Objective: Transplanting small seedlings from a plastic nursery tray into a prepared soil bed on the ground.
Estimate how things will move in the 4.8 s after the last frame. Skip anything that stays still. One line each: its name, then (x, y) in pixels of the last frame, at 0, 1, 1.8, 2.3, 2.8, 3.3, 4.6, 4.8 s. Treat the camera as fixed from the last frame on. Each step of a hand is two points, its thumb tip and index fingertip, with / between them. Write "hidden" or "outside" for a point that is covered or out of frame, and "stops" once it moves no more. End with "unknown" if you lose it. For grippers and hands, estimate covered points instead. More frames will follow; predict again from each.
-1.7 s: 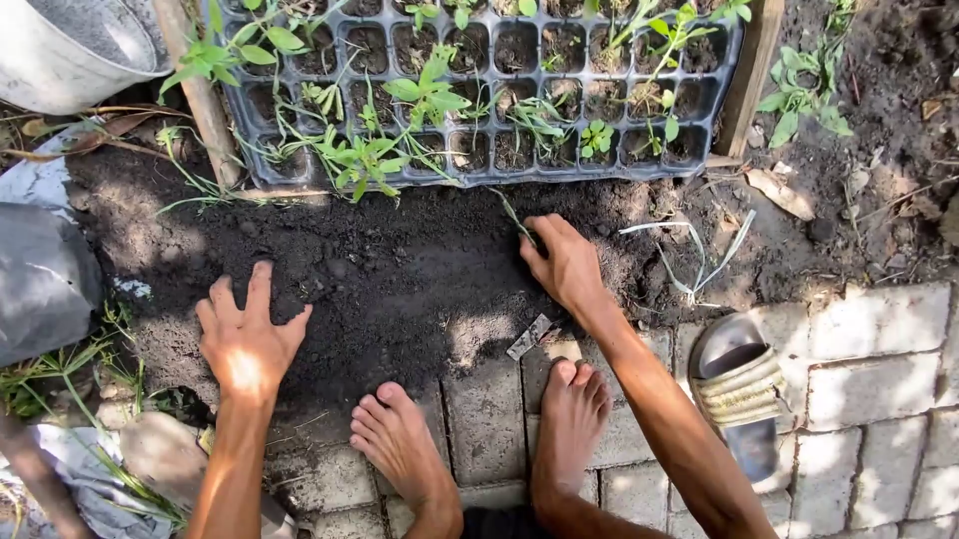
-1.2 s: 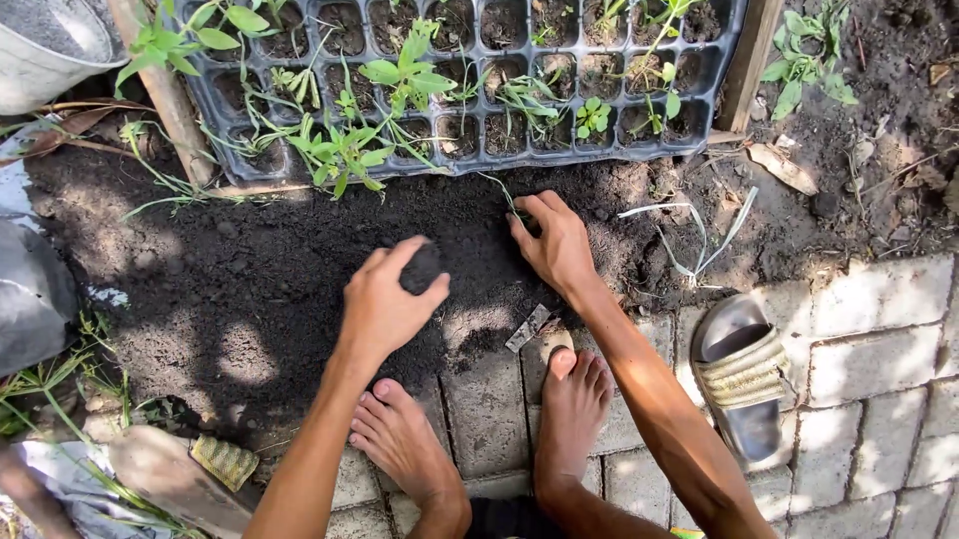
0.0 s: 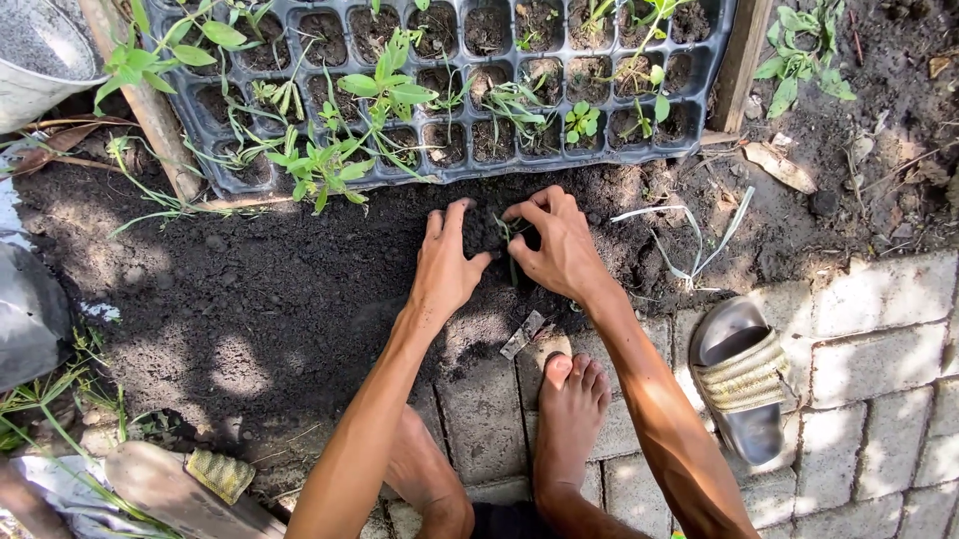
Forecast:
slender grass-like seedling: (165, 207) (165, 207) (165, 207) (193, 200) (423, 251) (440, 252) (500, 250) (495, 244)
forked grass-like seedling: (144, 219) (144, 219) (144, 219) (151, 200) (372, 233) (366, 229) stops
left hand: (486, 259)/(470, 205) (514, 255)/(511, 204) (344, 261)/(333, 249) (252, 198)/(257, 211) (431, 287)/(441, 273) (299, 286)/(221, 267) (476, 274)/(480, 225) (481, 286)/(481, 229)
right hand: (519, 242)/(507, 219) (518, 249)/(518, 214) (540, 260)/(540, 213) (466, 285)/(459, 260) (443, 275)/(436, 254) (465, 249)/(463, 238) (491, 251)/(486, 241) (485, 255)/(481, 250)

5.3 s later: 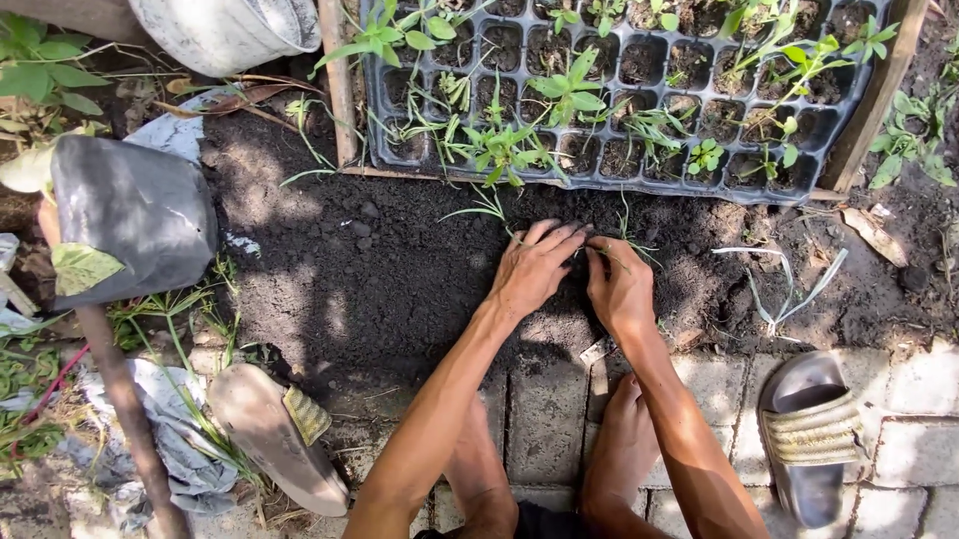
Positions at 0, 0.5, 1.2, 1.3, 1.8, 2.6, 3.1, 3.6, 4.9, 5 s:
forked grass-like seedling: (482, 210) (482, 210) (477, 219) (487, 226) (551, 245) (534, 270) (547, 249) stops
long-stemmed green seedling: (313, 154) (313, 154) (313, 154) (313, 154) (313, 154) (313, 154) (313, 154) (313, 154) (408, 212) (412, 233)
left hand: (566, 271)/(582, 237) (449, 240)/(418, 198) (432, 267)/(383, 232) (456, 257)/(419, 223) (522, 210)/(543, 202) (518, 281)/(517, 231) (397, 201)/(376, 183) (375, 196)/(371, 188) (438, 249)/(441, 238) (450, 267)/(457, 256)
right hand: (590, 251)/(586, 242) (497, 257)/(508, 225) (501, 232)/(501, 214) (507, 236)/(505, 221) (536, 251)/(537, 229) (529, 274)/(531, 210) (527, 282)/(523, 226) (526, 281)/(522, 251) (470, 261)/(470, 236) (463, 264)/(463, 240)

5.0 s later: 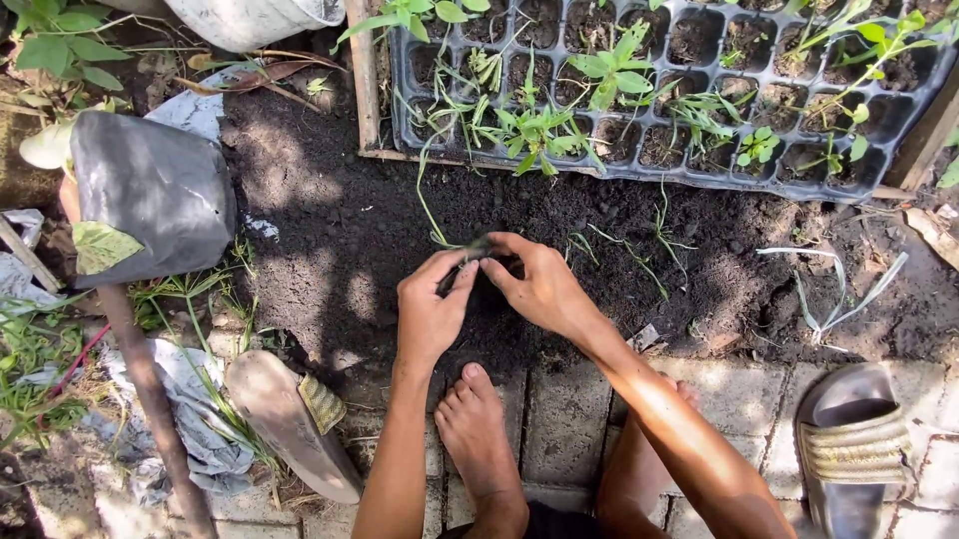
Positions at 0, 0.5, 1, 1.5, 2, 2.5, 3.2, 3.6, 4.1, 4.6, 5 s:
long-stemmed green seedling: (435, 228) (486, 212) (494, 217) (481, 206) (469, 203) (505, 210) (490, 200) (497, 205) (515, 213) (515, 203) (525, 207)
left hand: (474, 266)/(481, 254) (508, 270)/(506, 249) (482, 285)/(479, 261) (471, 280)/(465, 263) (437, 267)/(383, 206) (462, 252)/(463, 212) (441, 198)/(476, 173) (466, 234)/(481, 203) (474, 276)/(462, 247) (498, 248)/(497, 239) (470, 282)/(472, 263)
right hand: (488, 264)/(489, 236) (529, 236)/(514, 228) (513, 261)/(500, 246) (491, 250)/(483, 239) (476, 249)/(478, 241) (478, 250)/(473, 238) (495, 258)/(491, 231) (500, 265)/(500, 214) (511, 305)/(526, 258) (511, 304)/(521, 257) (503, 266)/(516, 226)

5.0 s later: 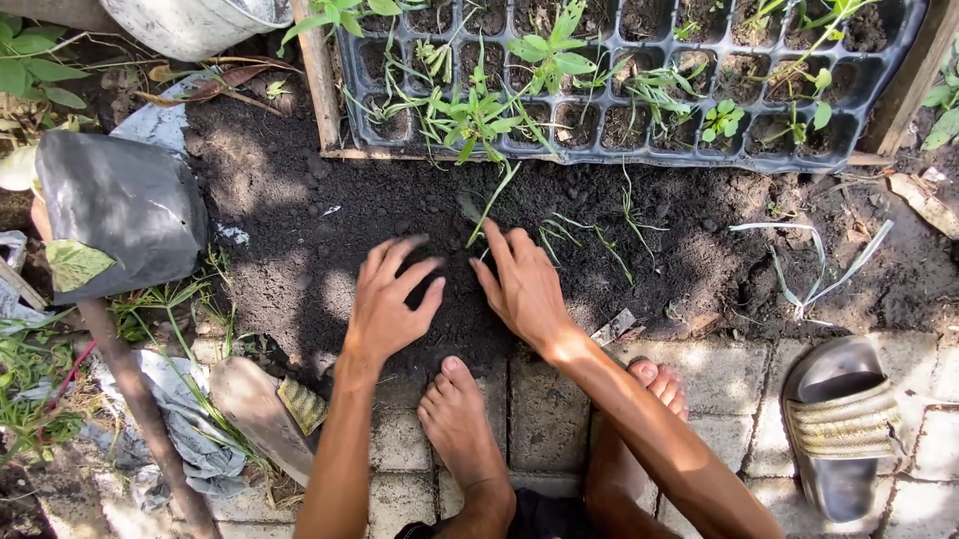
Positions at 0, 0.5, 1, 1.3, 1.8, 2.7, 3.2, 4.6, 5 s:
forked grass-like seedling: (551, 234) (551, 234) (551, 234) (551, 234) (551, 234) (551, 234) (488, 265) (501, 193) (308, 214)
long-stemmed green seedling: (493, 201) (466, 198) (489, 190) (446, 184) (281, 240) (317, 137) stops
left hand: (441, 282)/(442, 262) (481, 292)/(462, 259) (481, 300)/(472, 253) (468, 282)/(449, 264) (371, 270)/(374, 256) (489, 258)/(502, 243) (478, 270)/(483, 250) (447, 285)/(440, 265) (418, 290)/(405, 266)
right hand: (475, 262)/(486, 220) (470, 248)/(470, 234) (472, 232)/(475, 221) (452, 245)/(442, 226) (343, 275)/(349, 271) (552, 252)/(561, 245) (540, 240)/(543, 219) (522, 225)/(528, 224) (470, 286)/(479, 266)

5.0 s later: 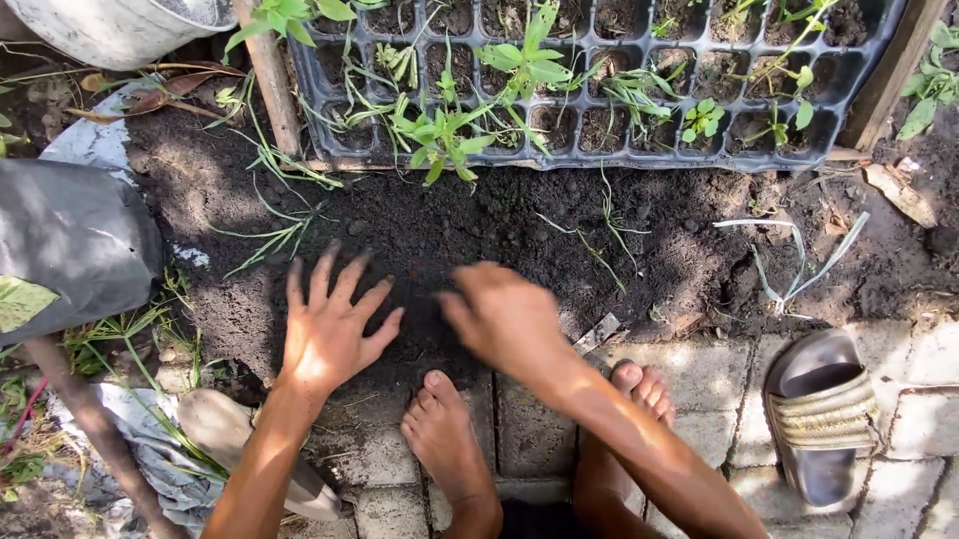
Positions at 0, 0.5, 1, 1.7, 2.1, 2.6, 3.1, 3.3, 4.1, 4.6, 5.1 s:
thin wiry green seedling: (611, 219) (611, 219) (611, 219) (611, 219) (611, 219) (618, 194) (675, 196) (683, 191) (388, 221) (736, 233) (704, 206)
slender grass-like seedling: (587, 246) (581, 217) (579, 201) (313, 221) (298, 181) stops
left hand: (399, 308)/(384, 283) (564, 299)/(559, 259) (573, 288)/(568, 248) (425, 278)/(414, 257) (539, 283)/(544, 253) (550, 288)/(542, 262) (621, 269)/(616, 241) (568, 267)/(564, 253) (409, 293)/(392, 263) (641, 268)/(656, 244) (505, 252)/(525, 216)
right hand: (453, 305)/(461, 283) (582, 228)/(586, 221) (581, 219)/(585, 212) (375, 237)/(352, 205) (610, 258)/(623, 248) (616, 219)/(616, 211) (657, 207)/(661, 201) (664, 209)/(667, 202) (438, 249)/(433, 236) (716, 238)/(722, 233) (686, 233)/(693, 219)

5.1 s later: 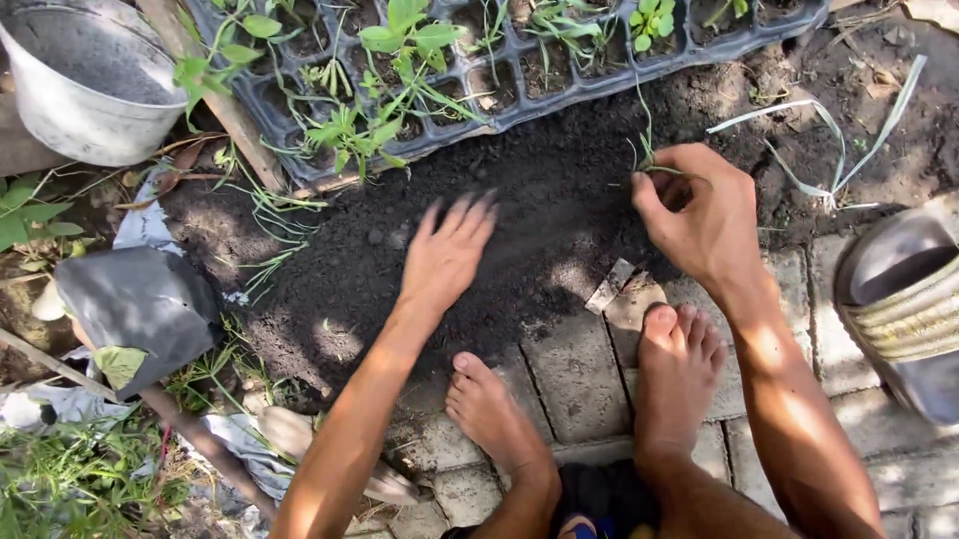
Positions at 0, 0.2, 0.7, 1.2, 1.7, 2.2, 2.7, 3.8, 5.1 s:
thin wiry green seedling: (646, 147) (638, 153) (661, 125) (626, 134) (611, 136) (613, 141) (611, 152) (599, 171) (599, 171)
long-stemmed green seedling: (264, 196) (264, 196) (264, 196) (264, 196) (264, 196) (264, 196) (264, 196) (264, 196) (509, 163)
left hand: (478, 240)/(491, 200) (429, 268)/(435, 240) (625, 218)/(634, 184) (434, 262)/(425, 233) (424, 261)/(356, 225) (422, 252)/(398, 222) (561, 234)/(519, 166) (528, 205)/(512, 160) (397, 262)/(326, 252)
right hand: (643, 181)/(650, 163) (634, 183)/(641, 167) (648, 144)/(651, 140) (610, 151)/(615, 138) (582, 168)/(588, 151) (590, 167)/(593, 155) (595, 174)/(592, 159) (593, 202)/(597, 156) (528, 191)/(509, 172)

